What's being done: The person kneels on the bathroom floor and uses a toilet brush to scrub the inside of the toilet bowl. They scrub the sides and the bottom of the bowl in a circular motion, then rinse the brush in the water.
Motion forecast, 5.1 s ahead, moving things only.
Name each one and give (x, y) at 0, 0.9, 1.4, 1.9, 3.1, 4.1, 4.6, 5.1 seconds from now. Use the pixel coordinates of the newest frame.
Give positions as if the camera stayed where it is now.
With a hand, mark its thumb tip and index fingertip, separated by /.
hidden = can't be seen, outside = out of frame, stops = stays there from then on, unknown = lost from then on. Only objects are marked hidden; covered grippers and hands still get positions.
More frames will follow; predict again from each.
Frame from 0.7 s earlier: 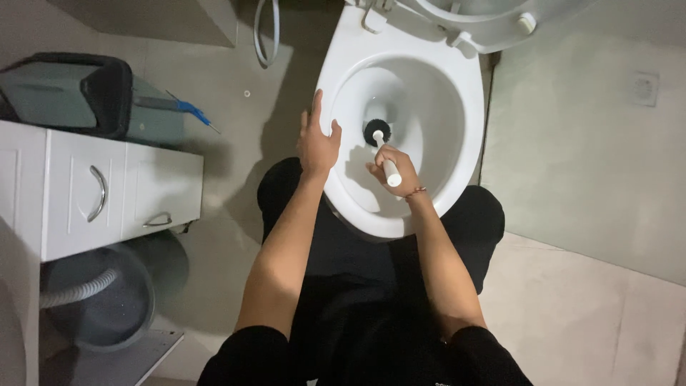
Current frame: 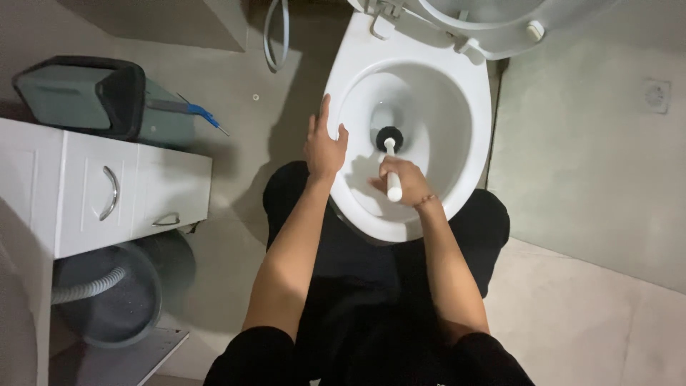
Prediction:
white toilet brush with black bristles: (391, 163) (399, 166) (396, 181) (415, 206) (403, 199) (393, 170) (389, 170) (390, 165)
right hand: (372, 186)/(387, 185) (380, 188)/(393, 188) (374, 209)/(381, 211) (393, 228)/(398, 231) (377, 226)/(385, 229) (377, 196)/(389, 195) (374, 197)/(383, 197) (372, 188)/(383, 185)

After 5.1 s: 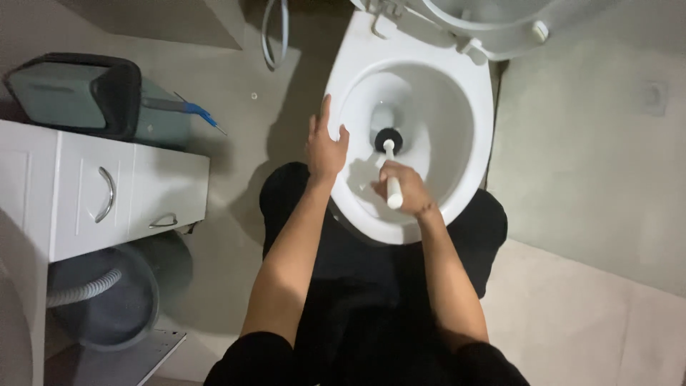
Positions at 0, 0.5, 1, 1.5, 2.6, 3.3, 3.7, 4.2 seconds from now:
white toilet brush with black bristles: (391, 165) (356, 158) (391, 117) (373, 127) (400, 201) (407, 176) (373, 204) (419, 201)
right hand: (373, 188)/(384, 185) (339, 195)/(351, 195) (368, 140)/(376, 147) (356, 152)/(368, 163) (378, 217)/(392, 217) (378, 190)/(381, 193) (343, 224)/(351, 224) (402, 206)/(412, 214)

